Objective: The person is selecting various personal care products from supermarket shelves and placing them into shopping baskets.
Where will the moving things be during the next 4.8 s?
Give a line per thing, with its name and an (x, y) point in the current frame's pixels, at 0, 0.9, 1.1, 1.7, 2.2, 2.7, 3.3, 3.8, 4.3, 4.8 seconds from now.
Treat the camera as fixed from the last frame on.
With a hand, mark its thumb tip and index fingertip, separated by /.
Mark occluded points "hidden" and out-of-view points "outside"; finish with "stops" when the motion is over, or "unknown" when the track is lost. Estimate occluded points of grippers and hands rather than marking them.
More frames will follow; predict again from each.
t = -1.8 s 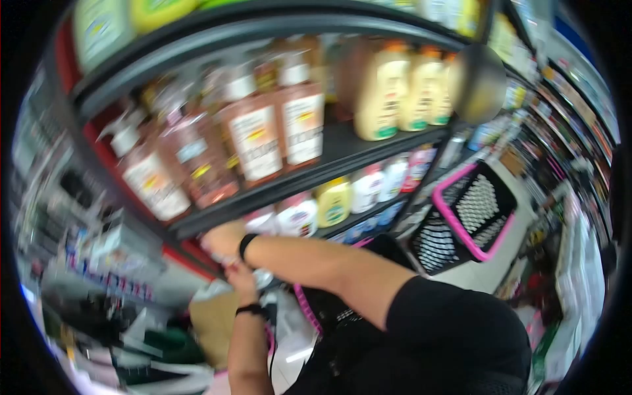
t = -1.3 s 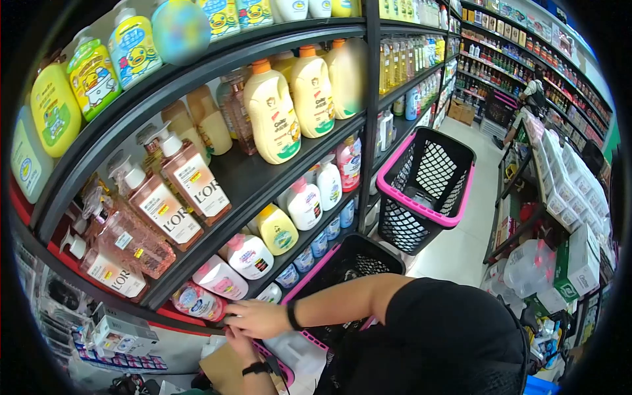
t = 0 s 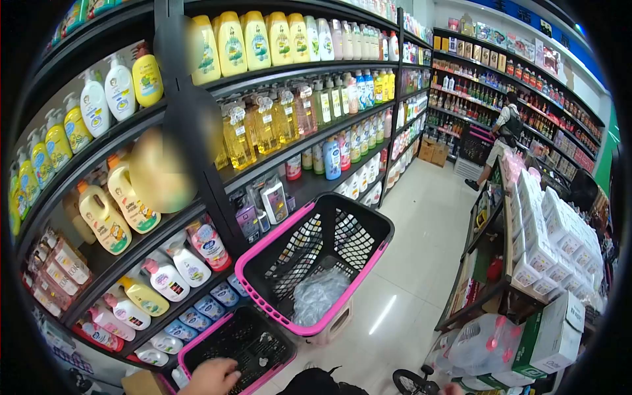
yellow clear pump bottle: (238, 143) (238, 143) (238, 143) (238, 143) (238, 143) (238, 143) (239, 140) (247, 140) (320, 209) (336, 254)
left hand: (241, 375)/(238, 366) (265, 210)/(273, 197) (218, 266)/(216, 237) (417, 232)/(419, 220) (282, 363)/(267, 354) (276, 209)/(270, 202) (243, 144)/(223, 138) (250, 142)/(240, 139) (331, 216)/(312, 209) (341, 260)/(325, 242)
right hand: (439, 390)/(442, 384) (482, 234)/(475, 221) (514, 239)/(513, 228) (447, 265)/(444, 262) (480, 247)/(477, 244) (367, 268)/(367, 265) (370, 253)/(369, 250) (378, 242)/(375, 240) (331, 208)/(318, 193) (345, 269)/(331, 256)

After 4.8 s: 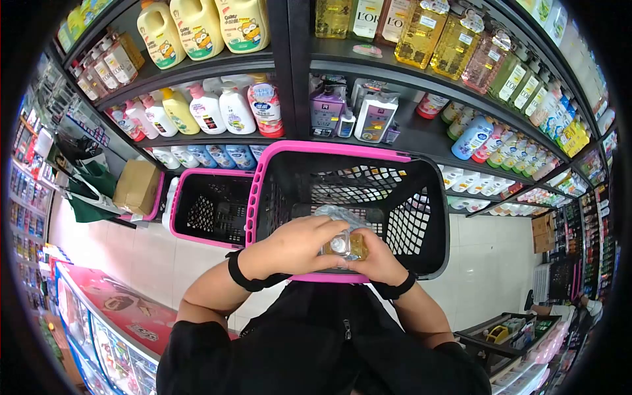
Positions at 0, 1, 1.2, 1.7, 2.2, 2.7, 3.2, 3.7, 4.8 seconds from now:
yellow clear pump bottle: (349, 245) (303, 200) stops
yellow clear pump bottle: (421, 36) (421, 36) (421, 36) (421, 36) (421, 36) (426, 33) (414, 159) (370, 222) (315, 220)
left hand: (335, 263)/(345, 227) (298, 196)/(299, 187) (298, 197)/(298, 190) (303, 206)/(300, 187) (396, 56)/(387, 41) (424, 43)/(413, 30) (406, 193)/(391, 145) (350, 243)/(352, 182) (307, 227)/(311, 216)
right hand: (342, 265)/(349, 236) (377, 267)/(381, 259) (377, 266)/(381, 260) (375, 270)/(378, 264) (403, 277)/(406, 266) (419, 294)/(420, 286) (430, 245)/(450, 209) (361, 232)/(369, 190) (383, 268)/(387, 259)

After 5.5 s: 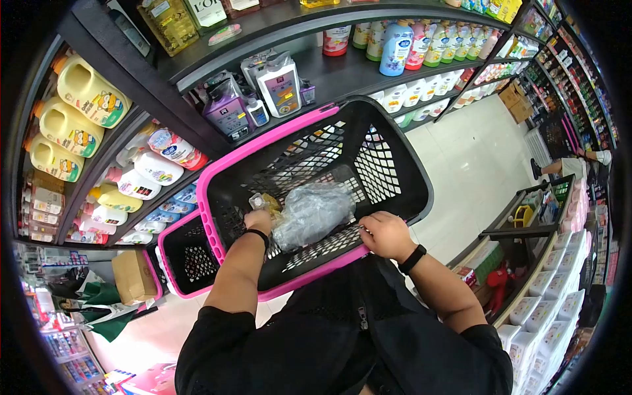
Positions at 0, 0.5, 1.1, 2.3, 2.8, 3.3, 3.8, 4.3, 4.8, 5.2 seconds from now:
yellow clear pump bottle: outside outside outside (390, 181) (353, 200) (295, 222) (279, 227) stops
left hand: (267, 209)/(262, 216) (276, 202)/(270, 188) outside (387, 199)/(358, 137) (345, 220)/(348, 188) (293, 230)/(293, 219) (270, 233)/(270, 228) (272, 232)/(271, 229) (322, 221)/(307, 197) (350, 258)/(330, 247)
right hand: (362, 231)/(364, 226) (378, 230)/(377, 222) (401, 220)/(399, 211) (385, 199)/(376, 157) (355, 220)/(349, 187) (377, 229)/(376, 215) (375, 223)/(375, 220) (373, 224)/(374, 222) (407, 111)/(405, 102) outside

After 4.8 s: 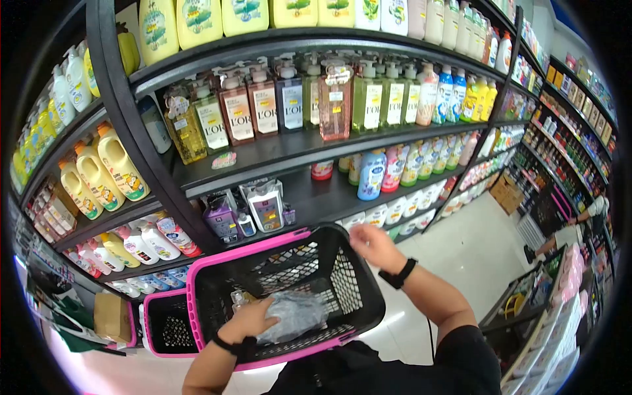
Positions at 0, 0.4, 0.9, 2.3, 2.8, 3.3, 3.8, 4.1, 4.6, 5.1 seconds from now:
pink clear pump bottle: (335, 105) (340, 103) (334, 105) (269, 324) (267, 330) (259, 336) (259, 335) (256, 335) (254, 334) (251, 332)
left hand: (279, 321)/(272, 301) (298, 353)/(283, 341) (303, 349)/(289, 337) (250, 332)/(252, 312) (265, 336)/(263, 325) (252, 344)/(251, 332) (253, 338)/(253, 335) (253, 340)/(253, 332) (266, 329)/(258, 323) (299, 350)/(290, 340)
right hand: (353, 242)/(353, 234) (340, 129)/(353, 113) (330, 123)/(332, 112) (292, 338)/(287, 313) (336, 335)/(336, 317) (336, 327)/(337, 318) (335, 328)/(337, 321) (334, 329)/(336, 322) (357, 287)/(356, 277) (360, 115)/(387, 102)

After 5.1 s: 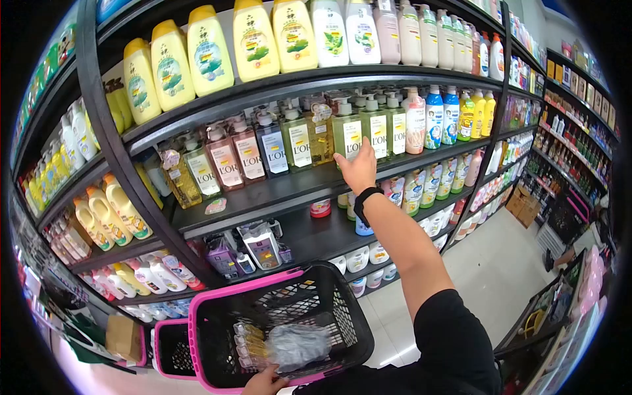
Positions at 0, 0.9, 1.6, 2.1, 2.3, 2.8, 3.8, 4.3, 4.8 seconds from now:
green L'OR pump bottle: (348, 134) (281, 279) (255, 343) (271, 356) (274, 361) (263, 367) (262, 370) hidden hidden
left hand: (285, 380)/(279, 370) (274, 337)/(250, 308) (237, 360)/(220, 317) (258, 362)/(259, 350) (269, 370)/(270, 359) (253, 374)/(258, 369) (259, 376)/(259, 369) (287, 369)/(282, 353) (324, 365)/(309, 354)
right hand: (339, 155)/(367, 138) (282, 315)/(295, 281) (269, 360)/(262, 330) (289, 366)/(281, 344) (309, 365)/(302, 343) (329, 358)/(329, 344) (330, 356)/(333, 352) (376, 228)/(380, 217) (367, 147)/(392, 134)

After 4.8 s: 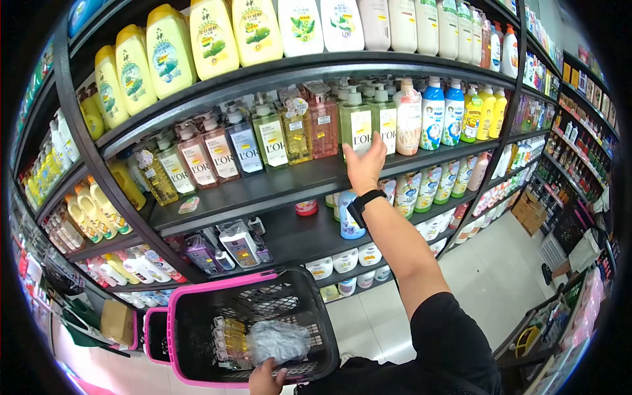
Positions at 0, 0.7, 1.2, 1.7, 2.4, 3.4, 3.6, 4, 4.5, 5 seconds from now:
green L'OR pump bottle: (357, 126) (354, 127) (297, 260) (273, 339) (261, 359) (240, 325) (241, 325) (240, 324) (238, 336) (238, 336)
left hand: (285, 373)/(273, 360) (288, 374)/(276, 367) (274, 361)/(264, 344) (276, 366)/(260, 339) (233, 365)/(229, 354) (235, 322)/(236, 318) (235, 320)/(236, 318) (235, 321)/(234, 313) (272, 364)/(271, 349) (297, 364)/(291, 366)
right hand: (346, 147)/(377, 134) (343, 155)/(373, 139) (289, 301)/(307, 265) (279, 368)/(272, 341) (277, 371)/(275, 348) (297, 365)/(297, 361) (298, 365)/(298, 361) (299, 368)/(300, 363) (359, 273)/(362, 255) (372, 144)/(400, 130)

